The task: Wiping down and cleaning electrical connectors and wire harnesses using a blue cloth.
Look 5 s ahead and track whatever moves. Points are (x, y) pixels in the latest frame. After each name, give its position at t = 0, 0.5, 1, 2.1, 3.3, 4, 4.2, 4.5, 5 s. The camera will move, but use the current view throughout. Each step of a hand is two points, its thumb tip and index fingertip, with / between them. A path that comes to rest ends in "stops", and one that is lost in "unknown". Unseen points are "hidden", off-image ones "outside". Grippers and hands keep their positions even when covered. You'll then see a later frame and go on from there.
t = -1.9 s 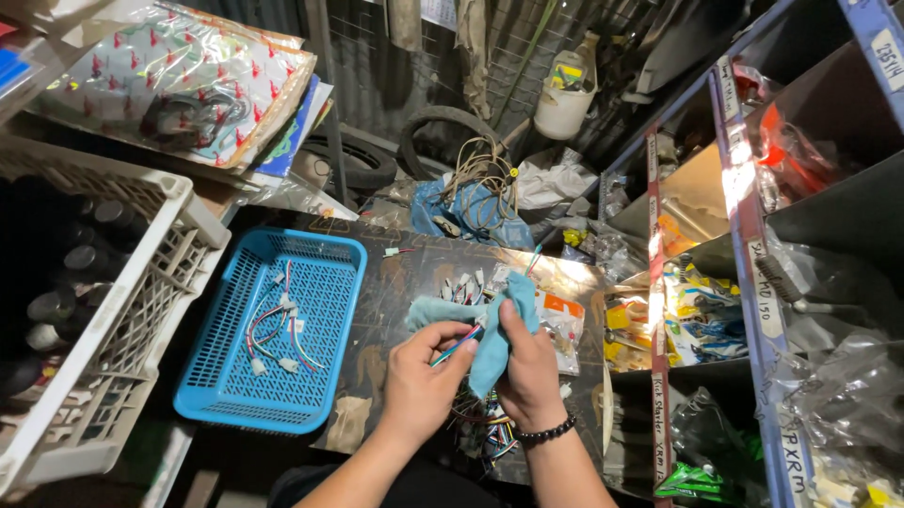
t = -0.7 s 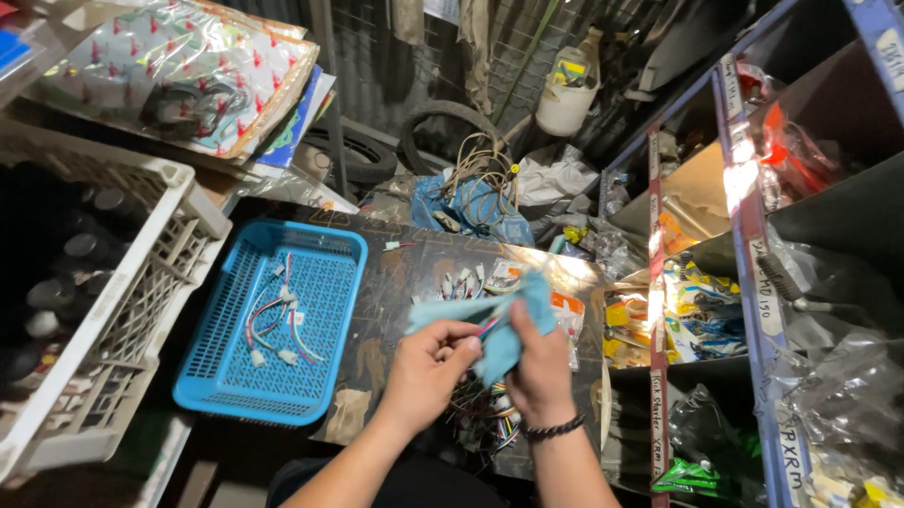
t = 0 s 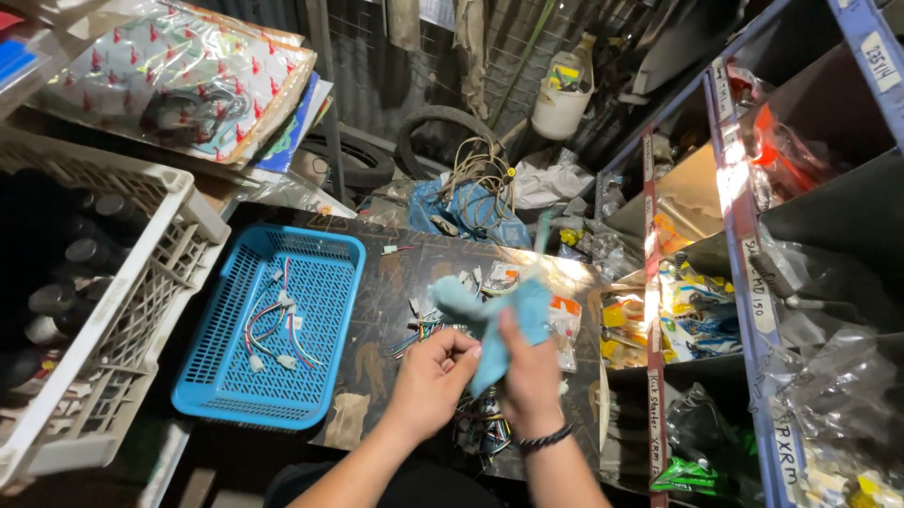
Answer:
wire harness with white connectors: (477, 343) (494, 331) (499, 345) (474, 337) (482, 328) (490, 334) (486, 333) (501, 326) (467, 348)
right hand: (508, 319)/(503, 311) (519, 312)/(518, 299) (529, 310)/(521, 305) (492, 319)/(486, 312) (504, 306)/(496, 308) (519, 306)/(512, 300) (508, 318)/(500, 314) (531, 304)/(529, 288) (485, 327)/(478, 327)

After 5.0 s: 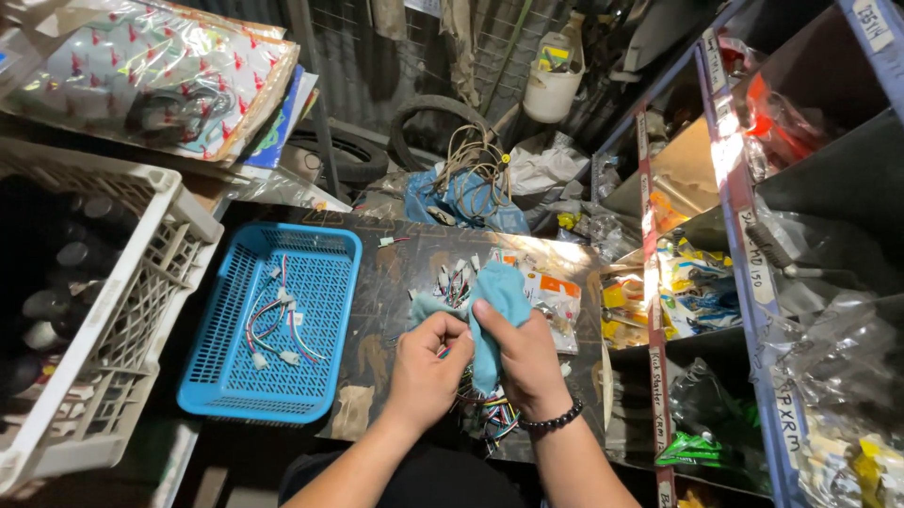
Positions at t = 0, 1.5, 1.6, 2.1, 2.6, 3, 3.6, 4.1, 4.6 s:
light blue cloth: (489, 308) (488, 334) (501, 321) (483, 306) (483, 296) (496, 296) (463, 298) (455, 303) (497, 310)
wire harness with white connectors: (466, 333) (470, 333) (477, 326) (465, 323) (465, 307) (478, 296) (438, 315) (437, 311) (476, 300)
left hand: (467, 341)/(468, 348) (459, 350)/(467, 340) (457, 348)/(465, 338) (456, 330)/(462, 325) (457, 305)/(469, 285) (467, 313)/(467, 295) (445, 328)/(443, 305) (436, 325)/(436, 305) (477, 314)/(477, 297)
right hand: (483, 311)/(476, 312) (500, 352)/(474, 323) (505, 338)/(492, 312) (481, 334)/(491, 344) (482, 330)/(471, 310) (503, 305)/(502, 301) (464, 317)/(455, 304) (458, 319)/(451, 306) (503, 320)/(495, 309)

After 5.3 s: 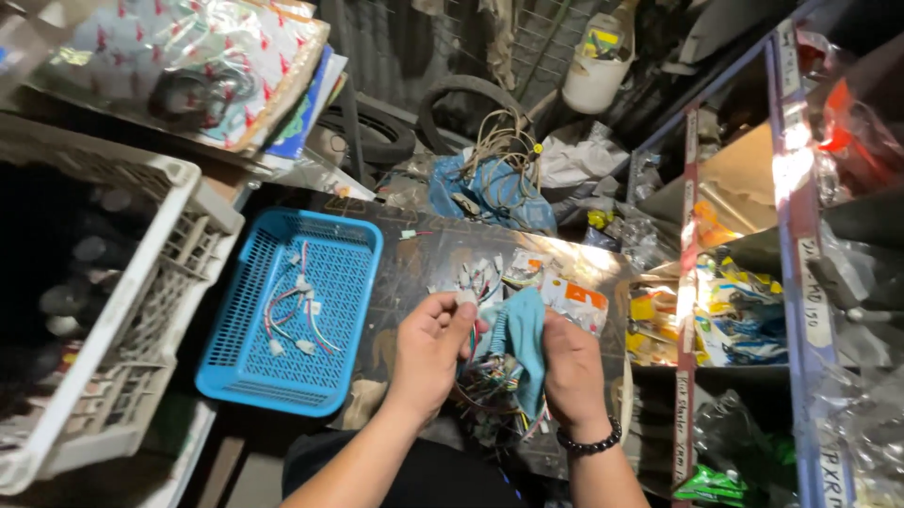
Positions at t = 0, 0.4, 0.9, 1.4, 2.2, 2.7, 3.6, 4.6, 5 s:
light blue cloth: (523, 332) (474, 310) (465, 310) (436, 310) (417, 326) (371, 331) (355, 340) (359, 344) (366, 340)
wire harness with white connectors: (468, 303) (454, 295) (455, 291) (434, 288) (395, 295) (352, 301) (334, 323) (333, 310) (340, 306)
left hand: (470, 313)/(474, 306) (452, 321)/(459, 290) (450, 317)/(449, 319) (433, 314)/(430, 319) (395, 320)/(398, 324) (356, 326)/(361, 324) (337, 330)/(351, 337) (339, 338)/(343, 339) (342, 333)/(344, 340)
right hand: (550, 326)/(522, 315) (484, 315)/(475, 295) (473, 304)/(469, 283) (444, 300)/(434, 283) (419, 302)/(404, 281) (373, 299)/(369, 308) (351, 302)/(347, 299) (351, 309)/(354, 316) (361, 300)/(364, 311)

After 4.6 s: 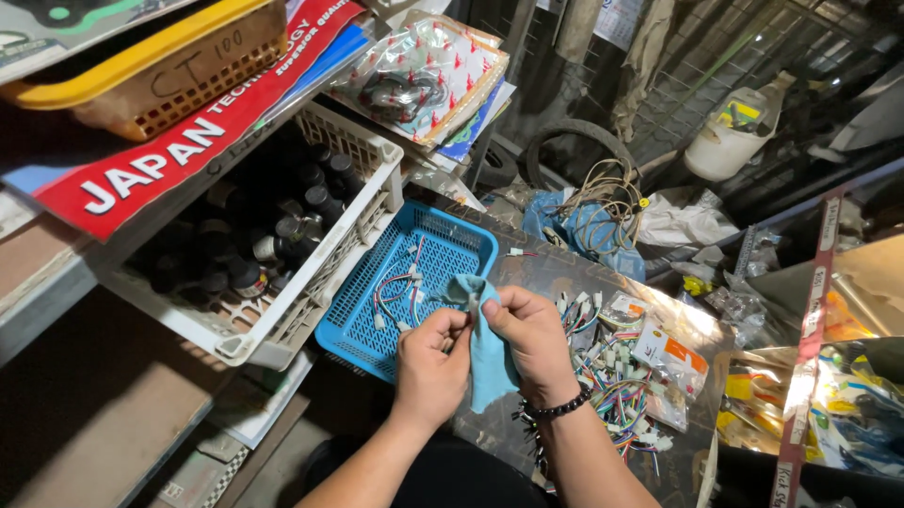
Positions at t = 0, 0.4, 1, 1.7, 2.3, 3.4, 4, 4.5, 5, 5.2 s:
light blue cloth: (487, 341) (492, 340) (484, 331) (487, 337) (480, 324) (588, 391) (648, 410) (606, 405) (597, 387) (613, 375)
wire harness with white connectors: (472, 305) (478, 303) (472, 307) (481, 301) (474, 286) (607, 354) (642, 391) (617, 373) (607, 354) (621, 344)
left hand: (473, 331)/(476, 333) (478, 328)/(478, 335) (479, 325)/(478, 333) (482, 322)/(486, 325) (478, 306)/(488, 308) (588, 374)/(597, 372) (625, 407)/(632, 400) (620, 384)/(628, 390) (606, 367)/(610, 377) (606, 359)/(613, 380)
right hand: (487, 308)/(486, 315) (496, 302)/(495, 313) (490, 300)/(479, 293) (496, 301)/(495, 309) (484, 278)/(477, 285) (621, 355)/(614, 371) (721, 398)/(663, 385) (645, 377)/(630, 385) (635, 361)/(626, 374) (677, 364)/(647, 370)

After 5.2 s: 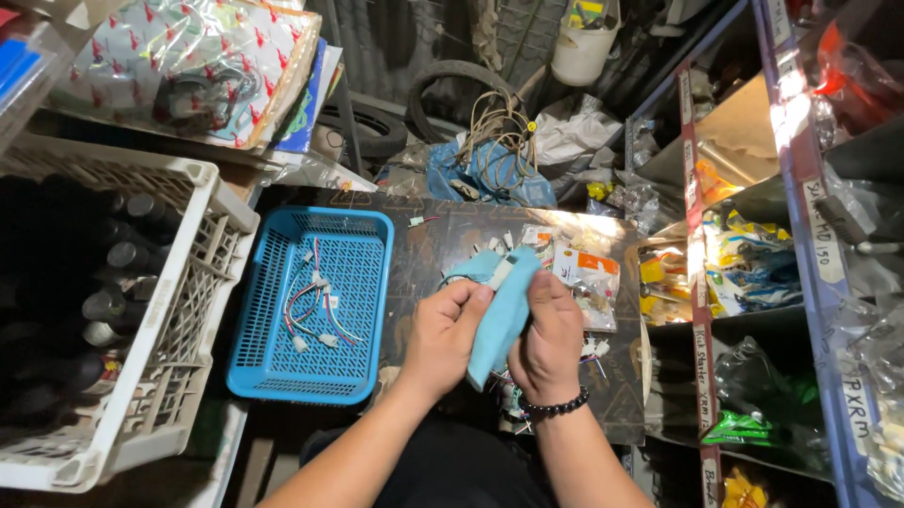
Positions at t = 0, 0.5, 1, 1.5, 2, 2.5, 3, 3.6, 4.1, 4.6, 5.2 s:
light blue cloth: (501, 305) (492, 301) (501, 280) (514, 273) (501, 265) (501, 270) (511, 266) (495, 256) (486, 266) (507, 265) (487, 266)
wire harness with white connectors: (499, 274) (485, 285) (487, 276) (489, 268) (494, 267) (508, 277) (504, 270) (499, 270) (494, 278) (511, 268) (495, 250)
left hand: (488, 293)/(502, 310) (491, 293)/(503, 320) (496, 286)/(494, 335) (466, 280)/(492, 298) (478, 280)/(497, 294) (499, 293)/(511, 314) (488, 291)/(503, 299) (487, 295)/(495, 300) (488, 307)/(492, 307) (479, 300)/(488, 297) (470, 292)/(478, 288)
right hand: (550, 272)/(529, 288) (522, 281)/(507, 270) (550, 285)/(518, 270) (554, 255)/(536, 276) (525, 291)/(513, 290) (527, 271)/(515, 298) (530, 256)/(521, 281) (518, 269)/(505, 282) (511, 267)/(501, 276) (540, 261)/(525, 273) (532, 281)/(516, 293)

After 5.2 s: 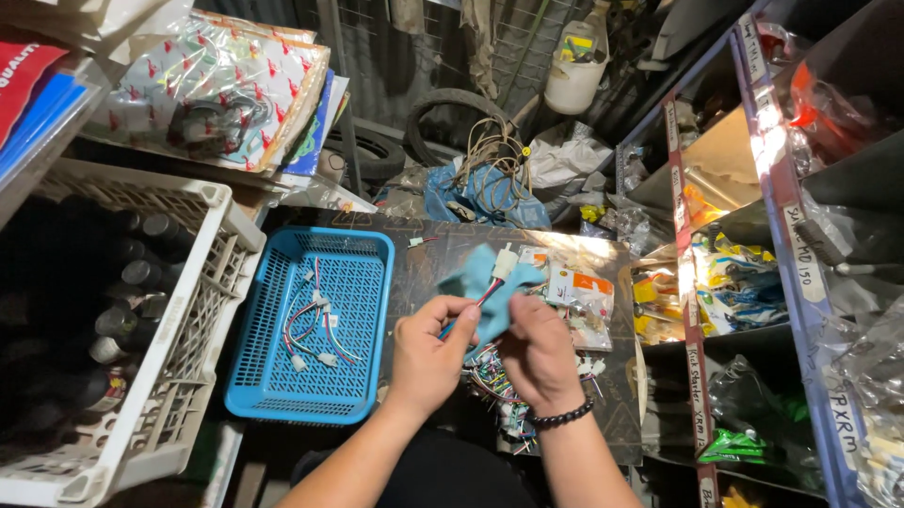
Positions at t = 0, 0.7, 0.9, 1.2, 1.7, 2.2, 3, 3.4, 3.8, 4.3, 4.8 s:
light blue cloth: (489, 289) (480, 313) (476, 316) (504, 306) (502, 308) (505, 309) (539, 301) (494, 325) (524, 309) (501, 321) (496, 319)
wire harness with white connectors: (499, 275) (496, 284) (497, 288) (469, 350) (465, 350) (476, 341) (510, 345) (472, 348) (484, 346) (479, 337) (512, 318)
left hand: (475, 315)/(482, 312) (476, 330)/(480, 325) (478, 339)/(486, 337) (481, 347)/(481, 342) (480, 346)/(480, 343) (481, 347)/(483, 344) (495, 369)/(500, 361) (495, 344)/(498, 341) (489, 359)/(499, 335) (483, 346)/(496, 335) (495, 344)/(504, 341)
right hand: (532, 305)/(517, 316) (504, 317)/(491, 323) (497, 320)/(488, 321) (531, 299)/(519, 296) (530, 299)/(517, 299) (530, 300)/(517, 296) (575, 288)/(556, 278) (523, 316)/(506, 316) (556, 299)/(538, 294) (532, 320)/(516, 318) (516, 340)/(507, 329)

